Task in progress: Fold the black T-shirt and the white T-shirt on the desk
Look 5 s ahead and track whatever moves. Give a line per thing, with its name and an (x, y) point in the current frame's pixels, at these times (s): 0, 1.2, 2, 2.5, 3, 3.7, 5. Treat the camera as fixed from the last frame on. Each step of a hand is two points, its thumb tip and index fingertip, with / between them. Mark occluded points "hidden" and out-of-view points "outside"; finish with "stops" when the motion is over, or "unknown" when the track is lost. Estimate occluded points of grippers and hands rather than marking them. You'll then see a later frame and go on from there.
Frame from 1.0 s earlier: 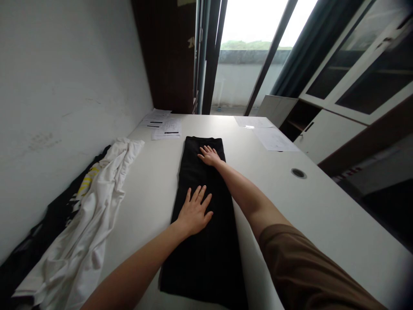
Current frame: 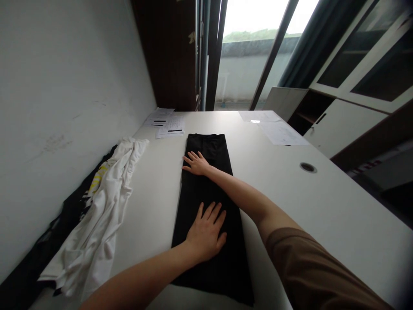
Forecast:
plain black garment: (208, 200) (208, 200) (206, 191) (207, 192) (208, 187) (207, 186) (207, 198)
left hand: (229, 234)/(227, 212) (189, 239)/(201, 223) (163, 268)/(186, 246) (185, 251)/(202, 230) (183, 215)/(187, 217) (192, 238)/(204, 215) (183, 259)/(183, 265)
right hand: (182, 168)/(183, 157) (243, 219)/(231, 207) (231, 246)/(217, 234) unknown

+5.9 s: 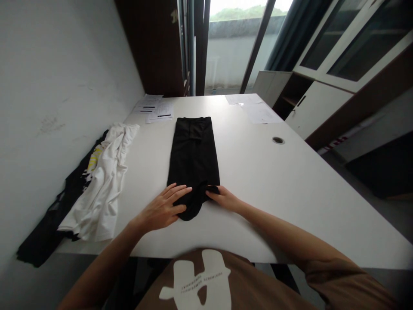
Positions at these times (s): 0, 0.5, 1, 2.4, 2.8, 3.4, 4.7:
plain black garment: (194, 164) (194, 164) (194, 169) (194, 171) (197, 205) (197, 172) (196, 160)
left hand: (176, 212)/(186, 212) (179, 210)/(181, 215) (169, 213)/(172, 217) (168, 218)/(191, 209) (168, 242)/(171, 249) (180, 144)/(184, 146) (175, 137)/(173, 131)
right hand: (206, 192)/(203, 196) (206, 190)/(203, 195) (213, 220)/(198, 218) (213, 219)/(199, 216) (227, 237)/(214, 232) (206, 145)/(206, 143) (213, 137)/(210, 134)

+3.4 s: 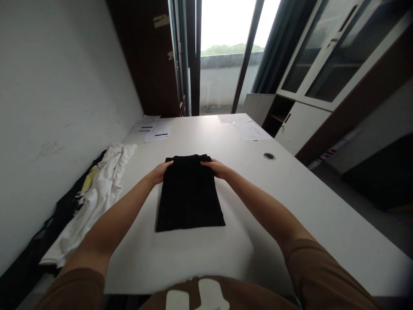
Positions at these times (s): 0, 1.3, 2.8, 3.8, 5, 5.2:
plain black garment: (190, 193) (190, 179) (189, 185) stops
left hand: (175, 163)/(178, 165) (170, 156)/(169, 150) (180, 167)/(175, 160) (195, 212)/(195, 193) (184, 164)/(180, 159) (181, 166)/(182, 162)
right hand: (200, 164)/(199, 163) (206, 155)/(204, 153) (186, 182)/(189, 170) (184, 171)/(184, 163) (197, 167)/(199, 160) (191, 170)/(189, 160)

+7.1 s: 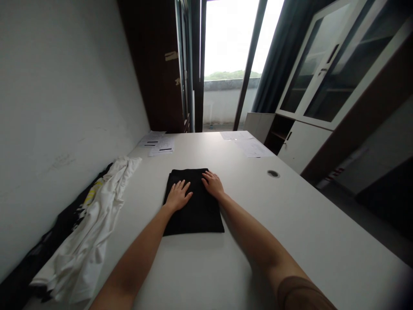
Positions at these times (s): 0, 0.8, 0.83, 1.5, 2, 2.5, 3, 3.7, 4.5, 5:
left hand: (192, 193)/(191, 183) (191, 192)/(187, 182) (192, 192)/(188, 182) (177, 185)/(172, 179) (188, 191)/(186, 182) (186, 203)/(184, 190) (167, 195)/(162, 187) (171, 198)/(166, 188) (195, 223)/(201, 209) (179, 203)/(176, 190)
right hand: (202, 178)/(202, 173) (207, 177)/(209, 172) (206, 178)/(208, 172) (191, 187)/(195, 177) (197, 184)/(199, 176) (200, 194)/(202, 184) (184, 215)/(184, 197) (182, 220)/(184, 199) (200, 194)/(201, 184) (199, 196)/(201, 185)

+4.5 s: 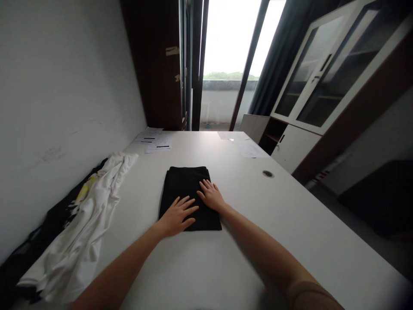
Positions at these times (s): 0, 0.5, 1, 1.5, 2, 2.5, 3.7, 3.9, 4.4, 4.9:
plain black garment: (188, 198) (188, 198) (188, 198) (188, 198) (188, 198) (188, 198) (188, 198) (188, 198) (189, 198) (213, 186)
left hand: (194, 220)/(199, 207) (177, 200)/(174, 188) (169, 195)/(164, 185) (178, 202)/(178, 189) (185, 183)/(186, 175) (183, 179)/(183, 174) (184, 210)/(184, 193) (183, 211)/(182, 195) (183, 210)/(184, 196) (176, 204)/(178, 196)
right hand: (198, 192)/(200, 182) (197, 194)/(199, 183) (202, 190)/(205, 180) (196, 200)/(196, 189) (190, 185)/(190, 176) (190, 181)/(191, 174) (196, 200)/(199, 187) (204, 203)/(207, 190) (202, 197)/(199, 185) (234, 180)/(227, 172)

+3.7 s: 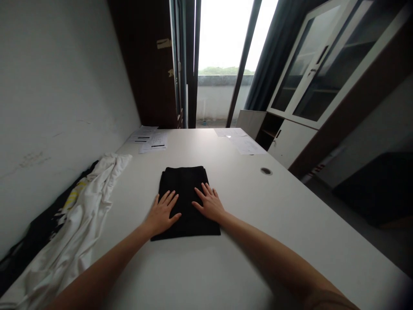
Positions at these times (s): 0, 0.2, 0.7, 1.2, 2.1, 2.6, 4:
plain black garment: (185, 201) (185, 201) (185, 200) (210, 186) (264, 173) (270, 175) (270, 175)
white T-shirt: (81, 224) (81, 224) (81, 224) (81, 224) (81, 224) (81, 224) (79, 209)
left hand: (180, 214)/(180, 196) (179, 215)/(178, 197) (179, 214)/(180, 199) (172, 208)/(173, 199) (173, 209)/(175, 200) (173, 209)/(175, 201) (104, 201)/(98, 198)
right hand: (193, 202)/(196, 188) (201, 205)/(204, 191) (199, 199)/(196, 186) (232, 179)/(224, 171) (275, 169)/(275, 166) (250, 180)/(251, 174) (253, 188)/(254, 181)

